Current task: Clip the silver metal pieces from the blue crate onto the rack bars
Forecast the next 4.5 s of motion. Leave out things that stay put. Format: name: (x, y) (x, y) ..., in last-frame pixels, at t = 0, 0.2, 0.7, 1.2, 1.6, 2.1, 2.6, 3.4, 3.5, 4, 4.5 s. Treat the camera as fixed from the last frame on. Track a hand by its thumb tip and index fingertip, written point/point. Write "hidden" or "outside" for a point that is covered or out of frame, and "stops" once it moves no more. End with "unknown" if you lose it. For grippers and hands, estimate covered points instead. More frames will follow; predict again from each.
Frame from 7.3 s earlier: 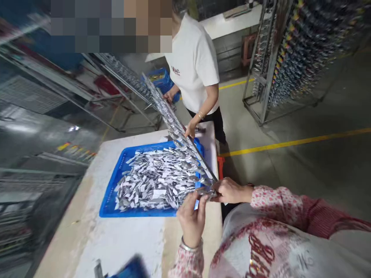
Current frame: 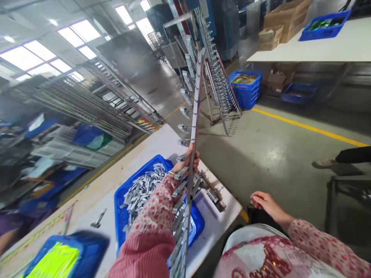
long metal rack bar with clips: (191, 166) (192, 167) (194, 169) (197, 183) (197, 183) (197, 183) (197, 183) (197, 183) (197, 183) (196, 180) (194, 179)
silver metal piece: hidden hidden hidden hidden hidden hidden (172, 211) (169, 178) (168, 177) (183, 173) (185, 173)
left hand: (192, 145)/(199, 158) (193, 145)/(199, 159) (201, 145)/(202, 156) unknown
right hand: (252, 197)/(251, 200) (252, 190)/(251, 193) (250, 191)/(250, 193) (237, 190)/(238, 192) (227, 201)/(229, 203) (220, 197)/(223, 198) (167, 221)/(169, 211) (192, 177)/(194, 176) (196, 181)/(198, 180) (193, 182)/(196, 175) (196, 180)/(196, 177)

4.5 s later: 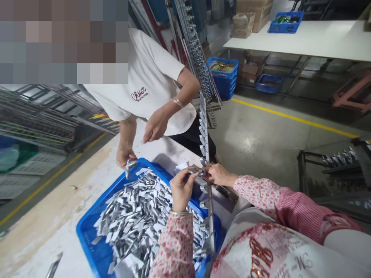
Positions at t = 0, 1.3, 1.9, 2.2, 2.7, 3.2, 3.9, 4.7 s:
long metal rack bar with clips: (208, 176) (202, 222) (202, 222) (202, 222) (202, 222) (208, 195) (207, 187) (206, 200)
silver metal piece: hidden hidden (180, 223) (200, 242) (210, 217) (191, 184) (199, 185) hidden
left hand: (197, 172)/(196, 169) (185, 195)/(184, 194) (168, 224)/(170, 216) (190, 253)/(194, 251) (206, 227)/(209, 214) (192, 188)/(184, 184) (201, 187)/(200, 183) (195, 211)/(193, 204)
right hand: (203, 177)/(202, 174) (235, 184)/(233, 184) (201, 230)/(192, 212) (207, 244)/(203, 237) (210, 221)/(208, 217) (203, 192)/(205, 182) (205, 189)/(206, 185) (223, 189)/(221, 189)

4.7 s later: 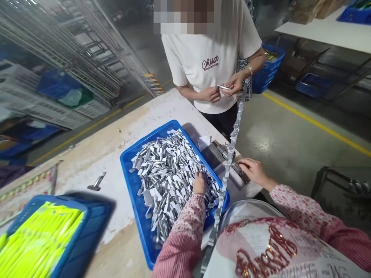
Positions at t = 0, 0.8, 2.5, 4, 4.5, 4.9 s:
long metal rack bar with clips: (228, 164) (228, 164) hidden (228, 179) (228, 179) (225, 175)
silver metal piece: hidden (211, 179) (222, 162) hidden hidden hidden
silver metal piece: hidden hidden hidden (203, 191) (231, 229) (203, 171)
left hand: (205, 179)/(204, 173) (198, 175)/(197, 174) (224, 165)/(225, 160) (193, 198)/(188, 197) (238, 232)/(226, 219) (210, 174)/(203, 169)
right hand: (241, 164)/(238, 164) (225, 189)/(221, 173) unknown

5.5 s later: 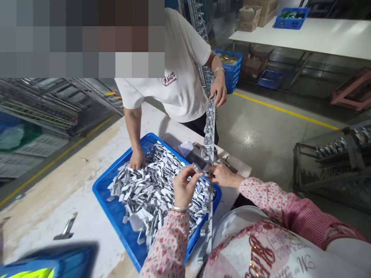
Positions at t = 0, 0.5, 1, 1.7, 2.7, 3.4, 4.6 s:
long metal rack bar with clips: (211, 166) (211, 164) (211, 166) (207, 179) (207, 179) (209, 174) (206, 187)
silver metal piece: hidden hidden hidden hidden (208, 239) (201, 188) hidden
left hand: (202, 173)/(198, 168) (204, 175)/(202, 169) (203, 175)/(205, 168) (209, 185)/(208, 183) (212, 258)/(203, 237) (199, 185)/(196, 178) (205, 191)/(205, 191)
right hand: (206, 179)/(207, 176) (206, 180)/(207, 176) (206, 180)/(208, 176) (222, 179)/(219, 175) (210, 232)/(205, 226) (205, 190)/(206, 184) (221, 189)/(217, 181)

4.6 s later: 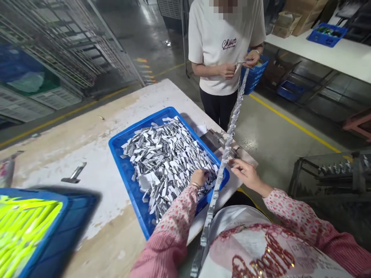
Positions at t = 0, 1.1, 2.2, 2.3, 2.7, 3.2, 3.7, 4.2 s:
long metal rack bar with clips: (225, 158) (225, 158) (221, 159) (221, 159) (222, 162) (224, 167) (221, 171) (221, 171)
silver metal piece: hidden (227, 188) (213, 173) (215, 173) hidden hidden hidden hidden
silver metal piece: hidden hidden hidden hidden hidden hidden (203, 198) (232, 208)
left hand: (210, 173)/(210, 173) (214, 190)/(217, 180) (215, 175)/(217, 173) (216, 175)/(218, 173) (206, 169)/(208, 163) (213, 179)/(211, 179) (195, 196)/(200, 196) (221, 218)/(217, 209)
right hand: (233, 169)/(230, 163) (228, 194)/(225, 189) (211, 181)/(213, 177) (211, 181)/(213, 178) (213, 183)/(215, 178) (219, 187)/(218, 177) (220, 216)/(214, 197) (234, 213)/(229, 205)

